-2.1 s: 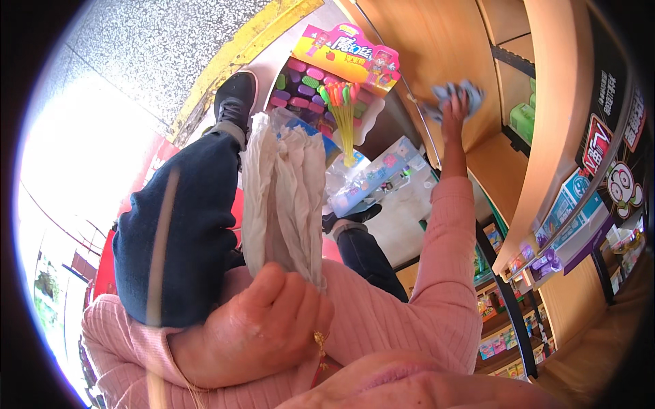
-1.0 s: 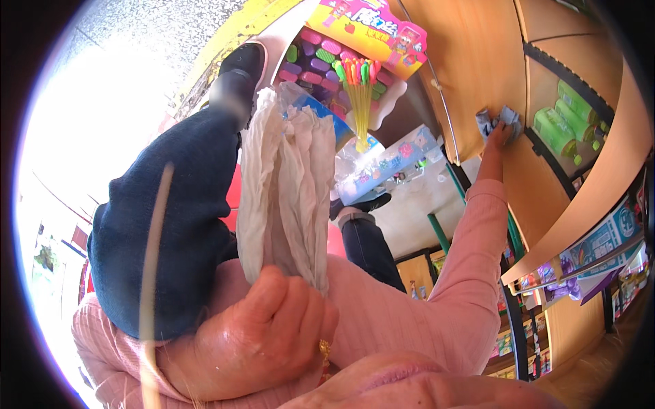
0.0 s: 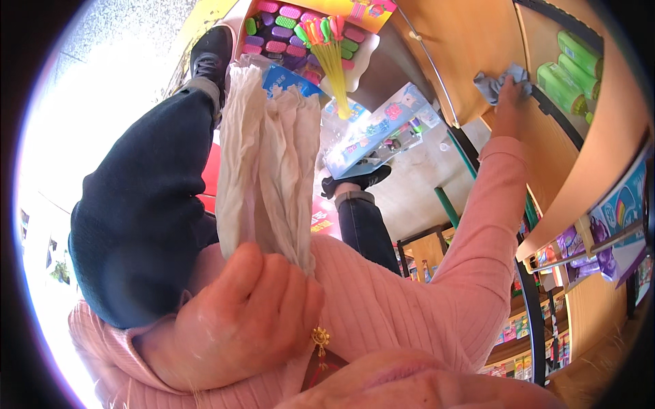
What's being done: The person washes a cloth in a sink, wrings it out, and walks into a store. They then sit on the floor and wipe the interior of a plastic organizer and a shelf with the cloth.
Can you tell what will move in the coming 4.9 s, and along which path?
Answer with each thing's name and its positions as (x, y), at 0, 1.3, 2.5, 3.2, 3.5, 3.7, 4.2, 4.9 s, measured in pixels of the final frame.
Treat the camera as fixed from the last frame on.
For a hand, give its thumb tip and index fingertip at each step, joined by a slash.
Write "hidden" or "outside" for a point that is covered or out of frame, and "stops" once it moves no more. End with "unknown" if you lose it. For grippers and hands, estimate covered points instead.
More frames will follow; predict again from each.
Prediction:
blue-gray cloth: (501, 85) (460, 44) (462, 11) (461, 85) (474, 31) (491, 25) (465, 109) (506, 80)
white cloth: (268, 166) (259, 204) (254, 192) (250, 200) (251, 193) (250, 195) (248, 199) (264, 187)
left hand: (278, 292)/(271, 300) (257, 320)/(256, 322) (256, 320)/(248, 322) (253, 325)/(246, 328) (254, 320)/(248, 322) unknown
right hand: (509, 75)/(515, 77) outside outside (456, 90)/(450, 85) (487, 18)/(487, 9) (457, 6)/outside (475, 110)/(487, 101) (498, 69)/(511, 64)

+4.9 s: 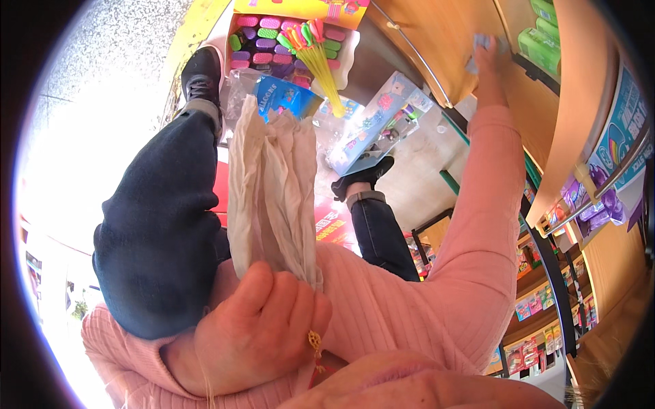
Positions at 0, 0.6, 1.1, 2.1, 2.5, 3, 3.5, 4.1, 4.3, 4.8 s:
blue-gray cloth: (486, 51) (462, 91) outside (474, 82) (466, 53) (458, 98) (412, 54) (440, 102) (441, 105) (379, 106)
white cloth: (274, 189) (264, 199) (260, 176) (279, 201) (274, 219) (266, 221) (266, 226) (264, 220) (261, 219) (252, 226)
light blue organizer box of toys: (381, 125) (381, 125) (381, 125) (381, 125) (381, 125) (381, 125) (381, 125) (386, 147) (386, 145) (401, 137)
left hand: (292, 313)/(287, 310) (274, 325)/(273, 322) (285, 301)/(279, 305) (291, 320)/(288, 320) (288, 334)/(284, 333) (282, 336)/(279, 337) (276, 338)/(277, 336) (270, 336)/(269, 333) (269, 335)/(269, 333) (258, 338)/(257, 340)
right hand: (477, 42)/(488, 34) (461, 83)/(475, 78) outside (462, 85)/(475, 73) (470, 45)/(475, 35) (459, 102)/(465, 91) (389, 54)/(399, 35) (421, 98)/(438, 86) (425, 101)/(443, 92) (380, 112)/(381, 103)

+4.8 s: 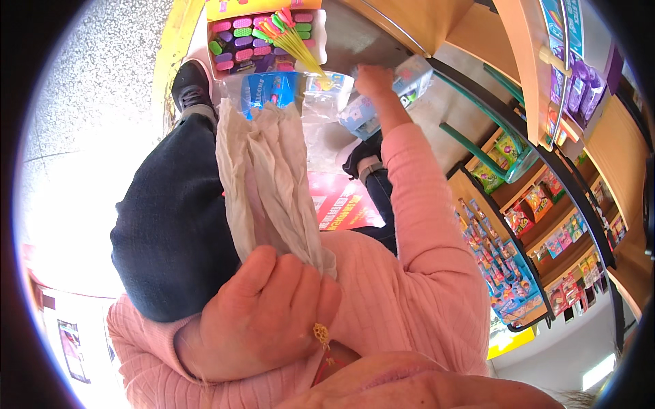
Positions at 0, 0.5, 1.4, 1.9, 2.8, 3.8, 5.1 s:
blue-gray cloth: (362, 76) (444, 39) (458, 5) outside (417, 81) (482, 199) (356, 196)
white cloth: (269, 184) (272, 185) (260, 181) (237, 172) (238, 198) (307, 203) (364, 214)
left hand: (296, 297)/(294, 296) (302, 293)/(300, 291) (296, 300)/(293, 297) (294, 292)/(283, 297) (295, 256)/(279, 252) (308, 188)/(303, 182) (346, 229)/(387, 209)
right hand: (364, 80)/(364, 73) (439, 41)/(449, 35) outside outside (455, 74)/(445, 60) (507, 241)/(515, 234) (362, 225)/(362, 198)

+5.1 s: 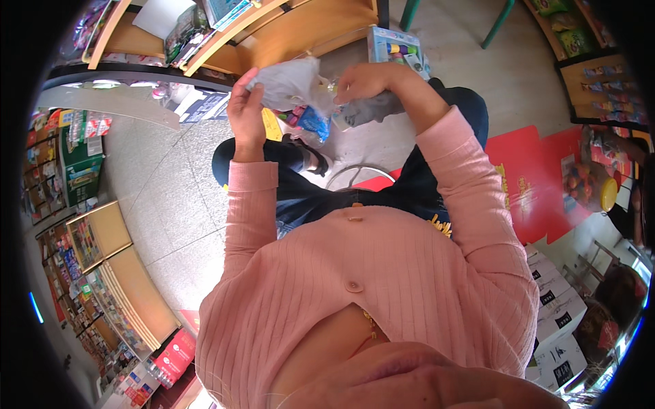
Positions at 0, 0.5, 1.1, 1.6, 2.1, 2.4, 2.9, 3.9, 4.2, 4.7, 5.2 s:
blue-gray cloth: (370, 107) (428, 21) outside outside outside outside outside hidden hidden hidden hidden
white cloth: (290, 84) (299, 105) (314, 99) (320, 80) (330, 70) (337, 68) (334, 80) (322, 57) (312, 55) (330, 75) (336, 80)
left hand: (261, 87)/(256, 71) (281, 95)/(279, 84) (297, 98)/(298, 85) (270, 79)/(267, 58) (267, 83)/(269, 71) (262, 80)/(259, 74) (219, 87)/(230, 70) (245, 88)/(235, 82) (203, 69)/(212, 51) (269, 101)/(287, 78) (296, 87)/(300, 75)
right hand: (339, 101)/(345, 95) outside (356, 68)/(347, 50) (336, 71)/(328, 64) (347, 28)/(349, 39) (361, 16)/(359, 26) outside/(350, 14) (382, 13)/(380, 10) outside (372, 25)/(354, 18) (373, 57)/(372, 35)

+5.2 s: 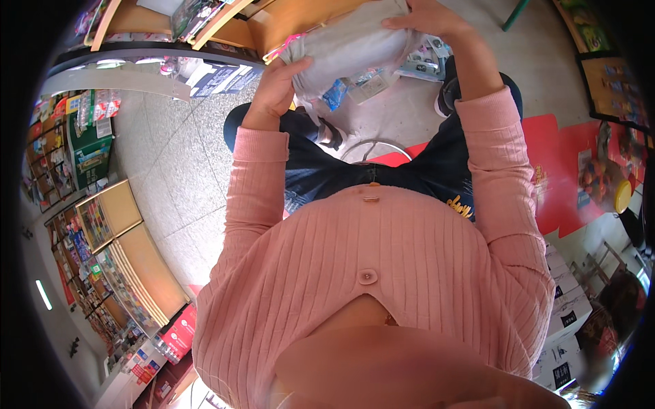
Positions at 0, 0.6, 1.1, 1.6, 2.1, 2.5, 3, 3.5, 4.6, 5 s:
white cloth: (350, 49) (354, 30) (447, 9) (523, 11) (514, 9) (508, 6) (473, 17) (471, 89) (422, 72) (371, 94)
light blue organizer box of toys: (425, 59) (425, 59) (425, 59) (418, 29) (420, 30) (401, 22) (326, 1) outside (297, 13) (215, 80)
small carded toy watch: hidden hidden (436, 42) (436, 42) (441, 41) (454, 42) (454, 42) (454, 42) (424, 40) (373, 60)
left hand: (308, 56)/(312, 44) outside (373, 57)/(371, 56) (402, 60)/(393, 58) (401, 55)/(399, 58) (376, 53)/(374, 51) (314, 53)/(319, 46) (313, 52)/(314, 44) (268, 78)/(275, 75) (216, 134)/(219, 119)
right hand: (390, 27)/(388, 6) (365, 17)/outside outside (556, 25)/(547, 1) (552, 25)/outside (534, 3)/outside outside (460, 69)/(476, 56) (425, 55)/(426, 50) (373, 73)/(373, 74)

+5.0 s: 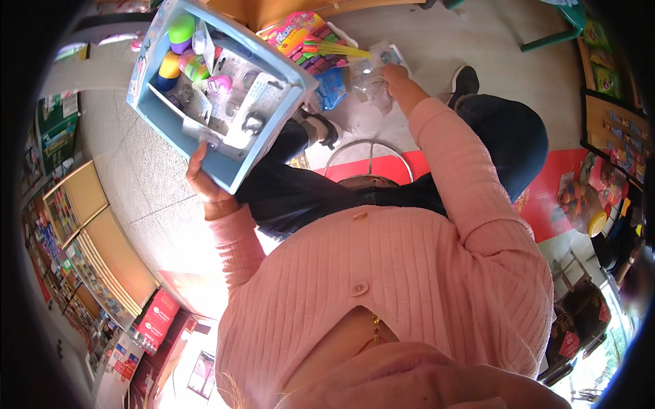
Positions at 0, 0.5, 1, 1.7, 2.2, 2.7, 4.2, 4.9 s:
white cloth: (372, 90) (388, 98) outside outside outside outside (222, 87) (187, 66)
light blue organizer box of toys: (217, 90) (257, 80) (312, 73) (327, 75) (326, 68) (305, 47) (325, 41) (317, 49)
left hand: (203, 143)/(205, 121) (230, 119)/(236, 102) (271, 117)/(271, 89) (283, 126)/(287, 86) (286, 117)/(282, 80) (270, 107)/(274, 82) (281, 101)/(283, 70) (236, 88)/(271, 60)
right hand: (379, 68)/(378, 69) (399, 70)/(396, 76) outside outside outside outside (258, 95)/(237, 96) unknown

